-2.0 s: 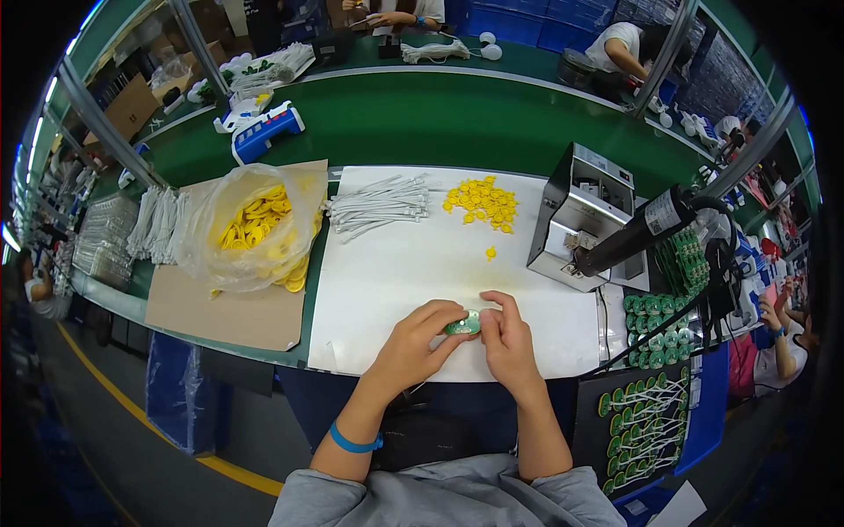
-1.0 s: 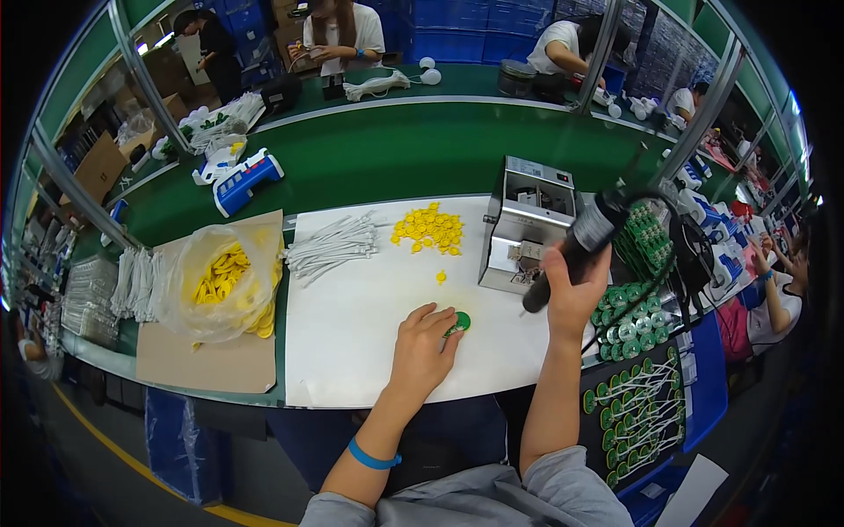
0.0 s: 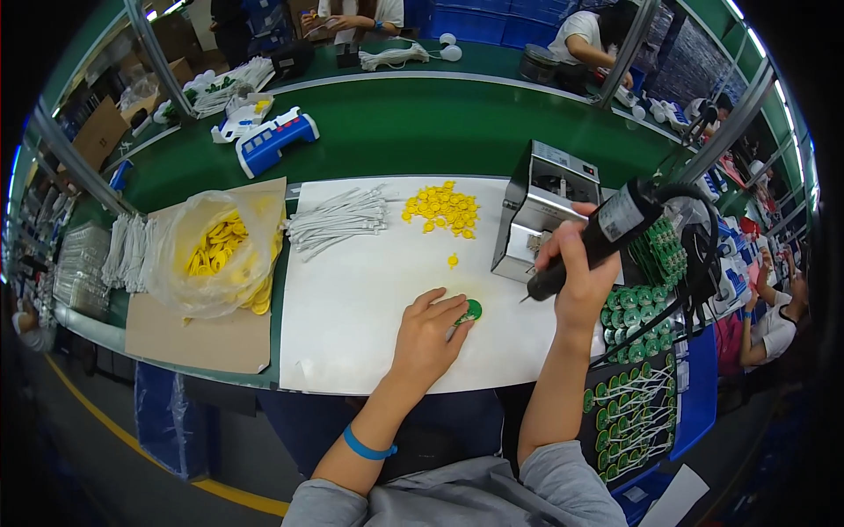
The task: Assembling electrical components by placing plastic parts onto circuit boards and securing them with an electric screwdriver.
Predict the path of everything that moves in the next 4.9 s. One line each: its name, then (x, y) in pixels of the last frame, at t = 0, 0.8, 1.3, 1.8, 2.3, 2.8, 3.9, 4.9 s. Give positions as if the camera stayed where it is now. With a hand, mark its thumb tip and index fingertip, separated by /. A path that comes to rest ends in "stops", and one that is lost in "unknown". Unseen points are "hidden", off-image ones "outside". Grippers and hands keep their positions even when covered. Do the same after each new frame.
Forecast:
black electric screwdriver: (596, 240) (534, 264) (514, 261) (602, 248) (611, 210) (607, 210) (504, 272) (485, 281)
green circuit board with yellow cover: (468, 311) (460, 311) (454, 316) (469, 321) (476, 322) (474, 322) (445, 324) (432, 331)
left hand: (466, 323)/(466, 306) (459, 323)/(458, 306) (453, 330)/(451, 311) (467, 336)/(468, 316) (478, 343)/(476, 300) (469, 337)/(462, 291) (443, 335)/(430, 286) (431, 341)/(417, 293)
right hand: (559, 228)/(573, 205) (486, 265)/(508, 239) (459, 272)/(478, 249) (575, 236)/(580, 209) (580, 191)/(592, 190) (574, 195)/(584, 190) (447, 273)/(470, 237) (421, 287)/(444, 260)

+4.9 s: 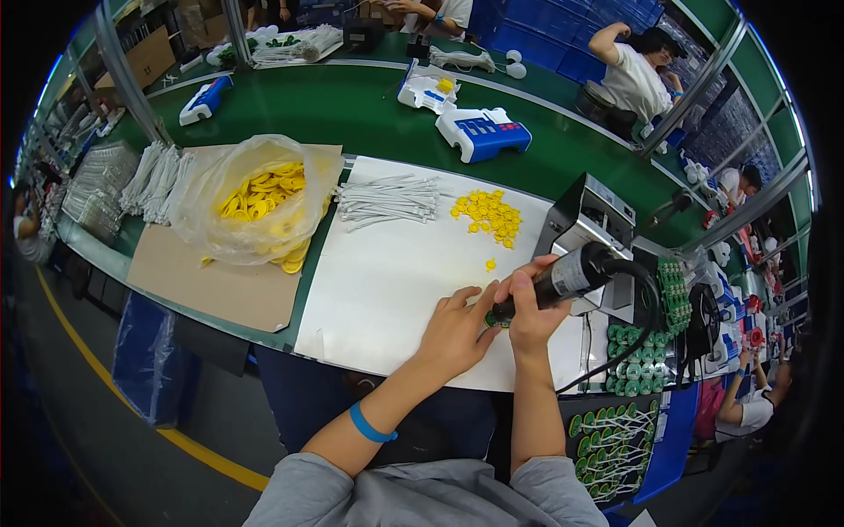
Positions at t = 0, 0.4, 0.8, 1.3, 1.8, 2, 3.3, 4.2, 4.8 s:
black electric screwdriver: (551, 285) (548, 278) (622, 291) (618, 275) stops
green circuit board with yellow cover: (497, 319) (496, 329) (485, 376) (450, 393) (363, 368) (349, 366) (329, 333) (382, 316) (393, 314)
short white cable: hidden hidden hidden hidden hidden (349, 218) (424, 408) (429, 338) (436, 342)
left hand: (493, 329)/(493, 283) (493, 341)/(490, 309) (478, 391)/(488, 344) (441, 398)/(460, 377) (357, 376)/(368, 362) (355, 376)/(357, 352) (343, 345)/(330, 306) (390, 331)/(392, 294) (393, 328)/(399, 290)
right hand: (515, 274)/(538, 256) (510, 281)/(530, 268) (606, 353)/(640, 315) (515, 355)/(532, 336) (373, 231)/(386, 222) (364, 227)/(375, 221) (394, 373)/(391, 360) (402, 325)/(401, 318) (407, 321)/(411, 326)

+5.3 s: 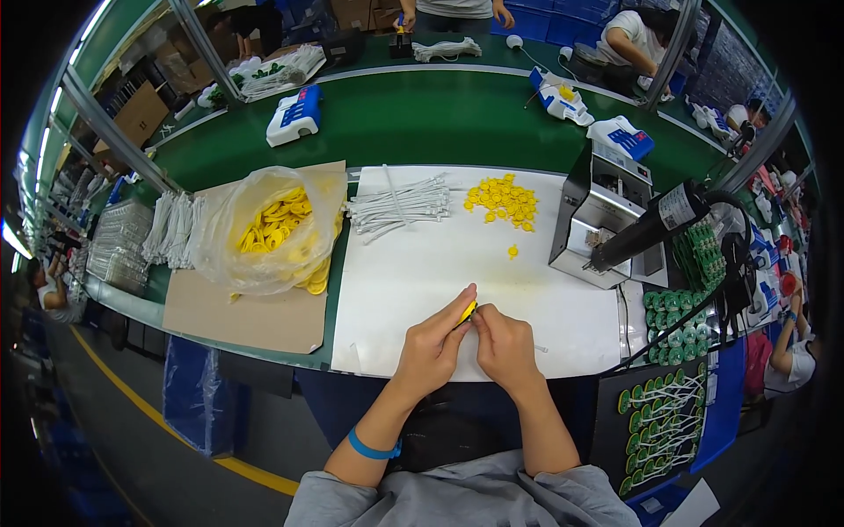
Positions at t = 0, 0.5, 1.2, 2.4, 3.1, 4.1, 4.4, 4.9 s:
green circuit board with yellow cover: (467, 312) (475, 354) (557, 378) (637, 433) hidden hidden hidden hidden
short white cable: (508, 333) (509, 361) (579, 336) (665, 433) hidden hidden hidden hidden
yellow oval plastic cover: hidden hidden hidden hidden hidden hidden (439, 320) (454, 294)
small yellow plastic button: (513, 252) (513, 252) (513, 252) (513, 252) (512, 250) (498, 294) stops
left hand: (465, 326)/(472, 290) (458, 348)/(476, 322) (550, 377)/(541, 353) (560, 389)/(589, 356) (382, 354)/(393, 330) (260, 212)/(260, 207) (420, 330)/(419, 320) (459, 310)/(451, 268)
right hand: (476, 316)/(480, 320) (478, 372)/(500, 353) (614, 409)/(619, 390) (638, 434)/(643, 440) (501, 301)/(515, 259) (504, 338)/(508, 305) (498, 319)/(521, 268) (492, 301)/(503, 288)

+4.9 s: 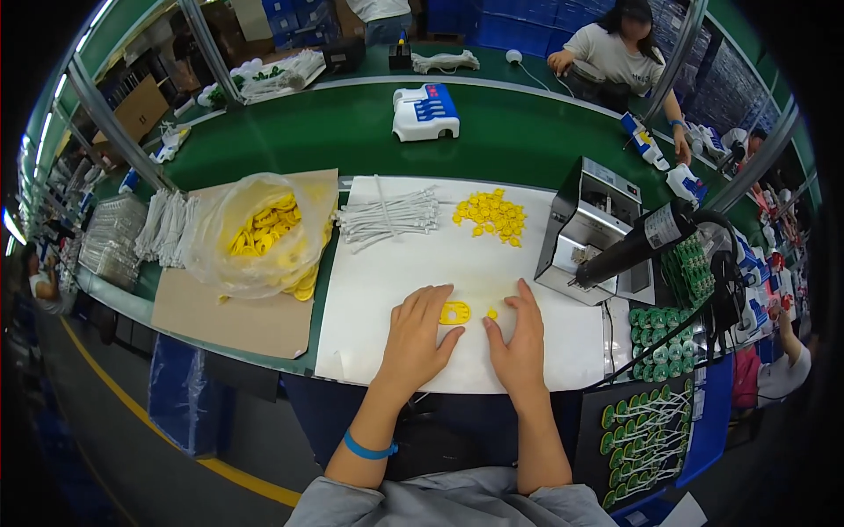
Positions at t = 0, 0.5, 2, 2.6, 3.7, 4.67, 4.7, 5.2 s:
yellow oval plastic cover: (452, 314) (465, 329) (465, 335) (429, 308) stops
panel of green circuit boards: (662, 343) (662, 343) (662, 343) (662, 343) (667, 346) (579, 435) (574, 426) (483, 319)
left hand: (456, 329)/(450, 288) (448, 341)/(450, 289) (464, 351)/(468, 296) (466, 331)/(459, 290) (487, 360)/(478, 314) (523, 393)/(530, 375) (532, 403)/(540, 387) (528, 388)/(524, 349)
right hand: (489, 321)/(501, 309) (490, 309)/(494, 306) (474, 336)/(480, 332) (635, 417)/(643, 411) (707, 396)/(714, 377) (714, 448)/(697, 445) (709, 444)/(691, 440) (629, 374)/(615, 351)

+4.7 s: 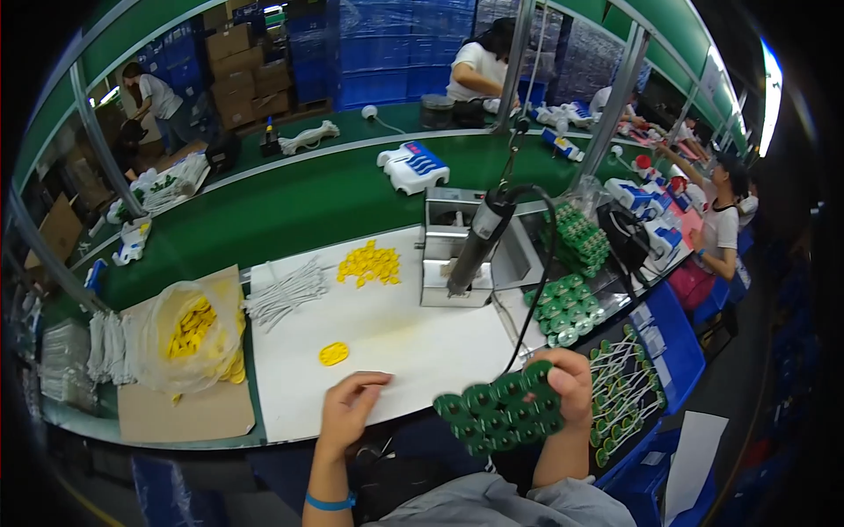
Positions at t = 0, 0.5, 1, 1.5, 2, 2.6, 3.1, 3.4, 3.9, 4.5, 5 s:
panel of green circuit boards: (501, 408) (378, 352) (401, 366) (393, 365) (384, 360) (367, 377) (420, 364) (446, 357) (450, 346) (430, 345) (421, 350)
strip of four green circuit boards: hidden hidden hidden hidden hidden hidden (371, 370) (377, 339) (384, 330) stops
left hand: (378, 391)/(384, 378) (364, 379)/(357, 354) (386, 378)/(380, 368) (361, 374)/(359, 375) (333, 391)/(331, 378) (270, 416)/(301, 417) (313, 415)/(290, 380) (352, 366)/(334, 326) (426, 351)/(393, 306) (399, 363)/(390, 350) (390, 364)/(375, 347)
right hand: (551, 373)/(533, 376) (442, 344)/(430, 332) (421, 329)/(410, 341) (395, 320)/(384, 338) (368, 335)/(359, 337) (334, 379)/(333, 373) (394, 346)/(378, 375) (443, 324)/(424, 343) (459, 316)/(447, 316) (409, 331)/(411, 316) (395, 336)/(398, 322)

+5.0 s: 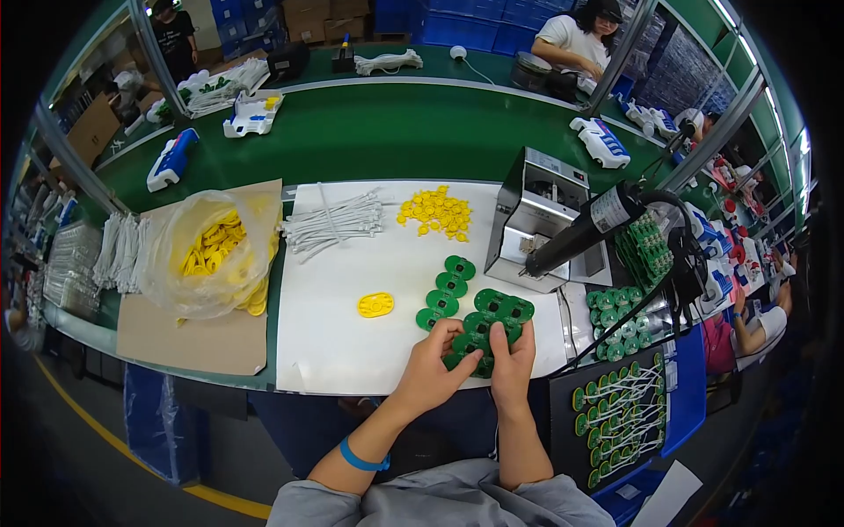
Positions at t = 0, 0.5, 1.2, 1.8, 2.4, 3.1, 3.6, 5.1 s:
panel of green circuit boards: (488, 331) (481, 366) (464, 346) (463, 352) (455, 359) (434, 379) (436, 373) (455, 352)
left hand: (477, 356)/(465, 330) (473, 374)/(472, 324) (465, 354)/(463, 336) (465, 361)/(465, 344) (463, 366)/(465, 351) (443, 382)/(442, 359) (442, 386)/(435, 362) (466, 355)/(455, 328)
right hand: (495, 324)/(500, 306) (517, 314)/(507, 321) (508, 313)/(488, 334) (518, 307)/(491, 340) (513, 299)/(494, 340) (498, 332)/(481, 329) (483, 340)/(469, 362) (508, 309)/(514, 312)

